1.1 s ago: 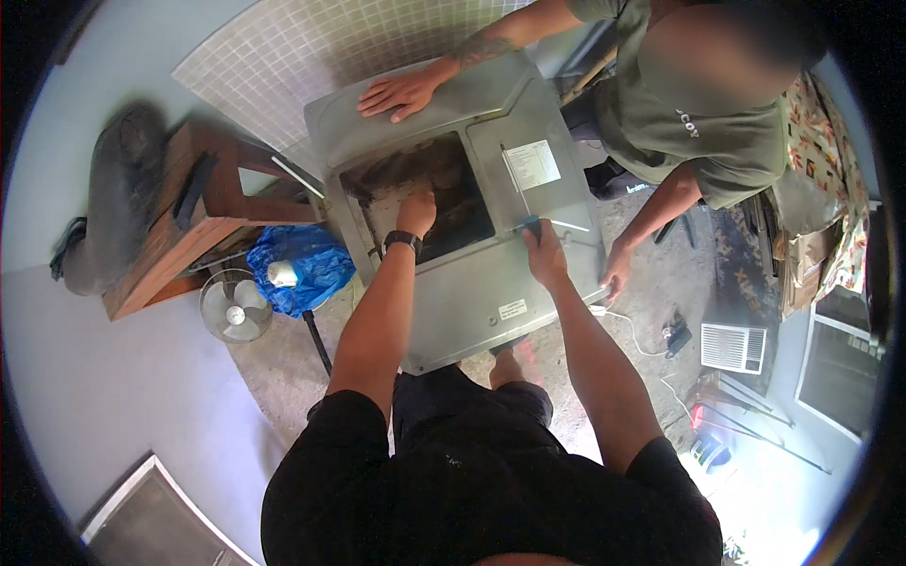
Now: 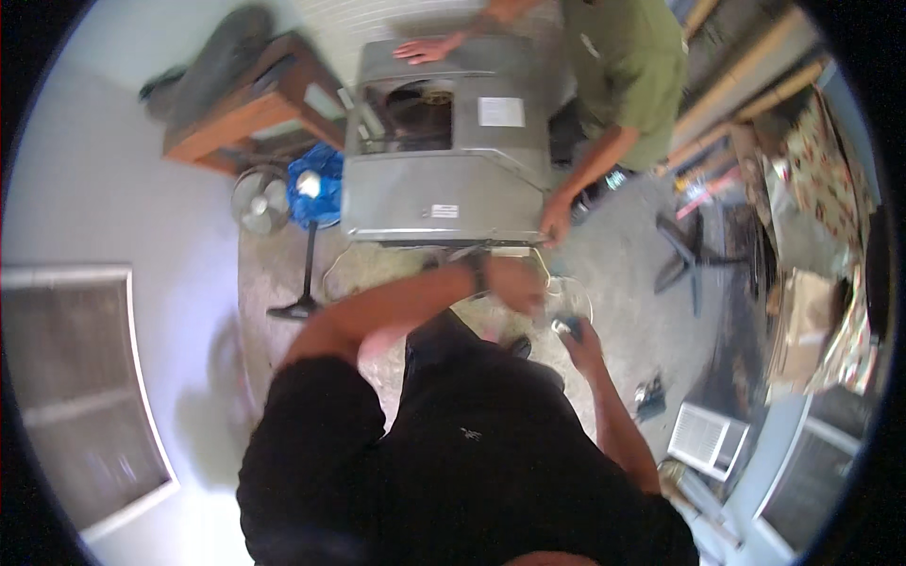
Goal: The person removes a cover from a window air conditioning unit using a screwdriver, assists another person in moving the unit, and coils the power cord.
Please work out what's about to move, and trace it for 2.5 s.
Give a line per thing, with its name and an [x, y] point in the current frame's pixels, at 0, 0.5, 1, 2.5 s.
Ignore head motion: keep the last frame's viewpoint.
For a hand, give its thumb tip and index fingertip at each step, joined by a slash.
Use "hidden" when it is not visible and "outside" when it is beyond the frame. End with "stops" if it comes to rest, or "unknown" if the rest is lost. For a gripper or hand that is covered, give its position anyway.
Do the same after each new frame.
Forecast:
blue-handled screwdriver: [566, 324] [604, 420] hidden [686, 360]
left hand: [546, 318]/[543, 306] [577, 342]/[576, 333] [417, 453]/[414, 451] [528, 435]/[531, 430]
right hand: [562, 334]/[570, 321] [592, 429]/[594, 423] [577, 454]/[581, 449] [676, 377]/[685, 369]

